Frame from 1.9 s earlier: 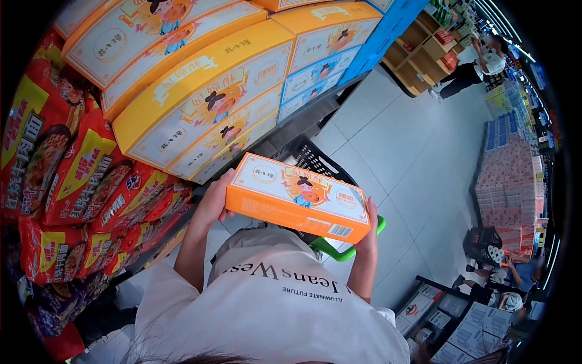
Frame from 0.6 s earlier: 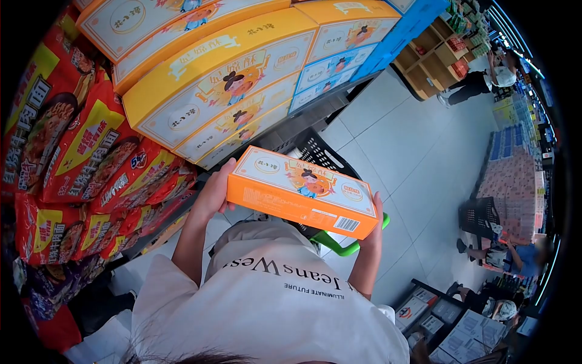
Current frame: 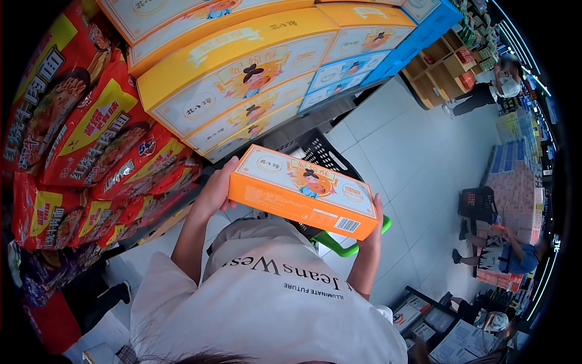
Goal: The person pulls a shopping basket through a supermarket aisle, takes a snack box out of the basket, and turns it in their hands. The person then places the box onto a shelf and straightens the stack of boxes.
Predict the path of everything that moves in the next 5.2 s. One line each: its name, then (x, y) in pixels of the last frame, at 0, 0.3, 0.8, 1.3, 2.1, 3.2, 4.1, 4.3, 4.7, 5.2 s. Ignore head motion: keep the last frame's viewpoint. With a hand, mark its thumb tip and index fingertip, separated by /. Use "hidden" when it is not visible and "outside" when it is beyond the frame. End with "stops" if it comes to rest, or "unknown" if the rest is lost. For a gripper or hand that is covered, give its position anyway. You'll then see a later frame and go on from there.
orange and white snack box: (304, 191) (302, 192) (302, 196) (303, 193) (269, 16) outside outside stops
left hand: (232, 157)/(245, 185) (230, 159)/(245, 188) (229, 162)/(244, 191) (231, 172)/(245, 168) (174, 118)/(122, 57) (161, 37)/(110, 4) (173, 37)/outside (181, 46)/(135, 1) (264, 218)/(269, 194) (314, 220)/(331, 196)
right hand: (379, 194)/(355, 189) (378, 195)/(355, 189) (378, 199)/(354, 192) (370, 210)/(367, 192) (459, 67)/(496, 43) (289, 5)/outside (292, 7)/outside (282, 65)/(302, 26) (309, 222)/(308, 206) (310, 186)/(278, 176)

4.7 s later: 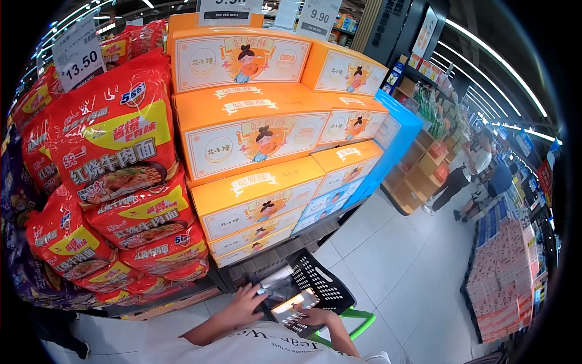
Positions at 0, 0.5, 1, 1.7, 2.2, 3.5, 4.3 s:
left hand: (261, 314)/(267, 295) (304, 312)/(317, 294) (270, 280)/(277, 286) (304, 321)/(317, 305) (305, 287)/(323, 300) (297, 330)/(313, 316) (278, 290)/(297, 295)
right hand: (298, 322)/(297, 310) (301, 289)/(276, 281) (366, 316)/(369, 286) (317, 302)/(306, 295) (282, 319)/(288, 296) (314, 306)/(303, 300) (273, 312)/(274, 294)

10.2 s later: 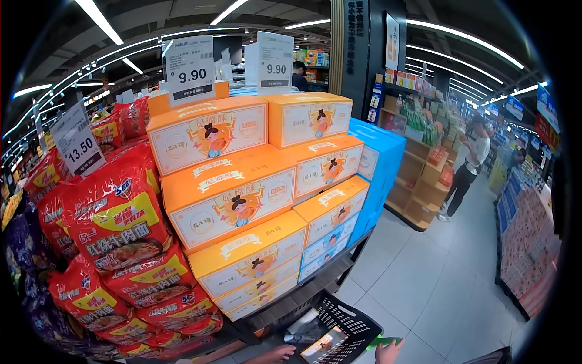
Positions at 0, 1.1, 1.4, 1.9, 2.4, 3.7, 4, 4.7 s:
orange and white snack box: (324, 345) (324, 345) (324, 345) (324, 345) (324, 345) (323, 341) (325, 328) (349, 334)
left hand: (292, 348)/(294, 348) (304, 357)/(300, 358) (308, 358)/(304, 351) (320, 350)/(313, 338) (312, 348)/(300, 353) (302, 338)/(295, 348) (304, 329)/(296, 335) (310, 362)/(289, 353)
right hand: (381, 346)/(392, 343) (382, 346)/(393, 339) (382, 345)/(389, 337) (380, 347)/(391, 335) (349, 330)/(350, 323) (337, 330)/(345, 329) (344, 318)/(349, 320) (403, 322)/(405, 308)

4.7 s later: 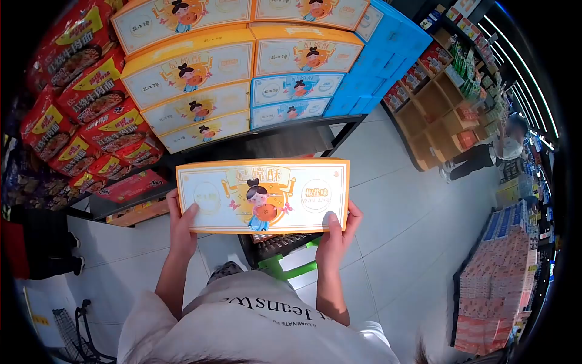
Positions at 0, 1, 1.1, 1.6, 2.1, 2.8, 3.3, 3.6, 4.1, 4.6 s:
orange and white snack box: (263, 197) (141, 279) (135, 282) (125, 294) (119, 291) (123, 264) (150, 189) (162, 177) (169, 176) (169, 176)
left hand: (196, 206)/(183, 188) (101, 321)/(82, 278) (100, 325)/(81, 283) (109, 337)/(82, 299) (100, 329)/(78, 290) (104, 305)/(84, 266) (103, 250)/(77, 197) (118, 236)/(92, 186) (121, 231)/(98, 181) (125, 228)/(102, 180)
right hand: (331, 216)/(345, 200) (198, 297)/(209, 279) (194, 299)/(200, 282) (182, 312)/(181, 290) (173, 312)/(173, 296) (163, 294)/(174, 269) (213, 203)/(222, 193) (226, 184)/(243, 163) (235, 192)/(252, 165) (231, 196)/(249, 164)

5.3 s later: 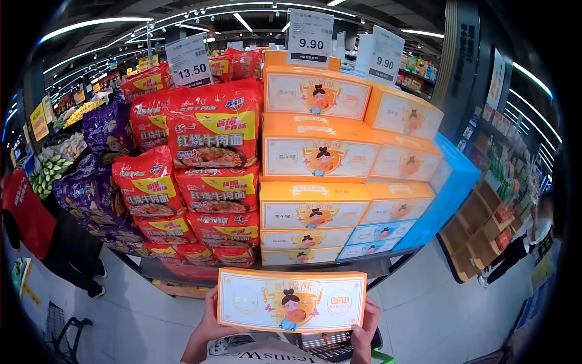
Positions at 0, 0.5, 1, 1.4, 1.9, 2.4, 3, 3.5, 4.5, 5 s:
orange and white snack box: (292, 301) (290, 294) (275, 287) (279, 289) (281, 292) (276, 294) (273, 291) (265, 283) (273, 287) (275, 286)
left hand: (244, 331)/(222, 284) (244, 324)/(219, 276) (226, 315)/(200, 265) (233, 320)/(204, 268) (234, 318)/(206, 272) (227, 320)/(199, 275) (222, 315)/(197, 273) (192, 290)/(193, 266) (213, 301)/(210, 281) (220, 301)/(215, 274)
right hand: (353, 327)/(364, 303) (351, 321)/(360, 295) (339, 319)/(354, 291) (344, 319)/(357, 292) (343, 322)/(355, 293) (336, 323)/(352, 296) (334, 320)/(345, 294) (323, 311)/(335, 286) (340, 297)/(341, 280) (352, 293)/(346, 277)

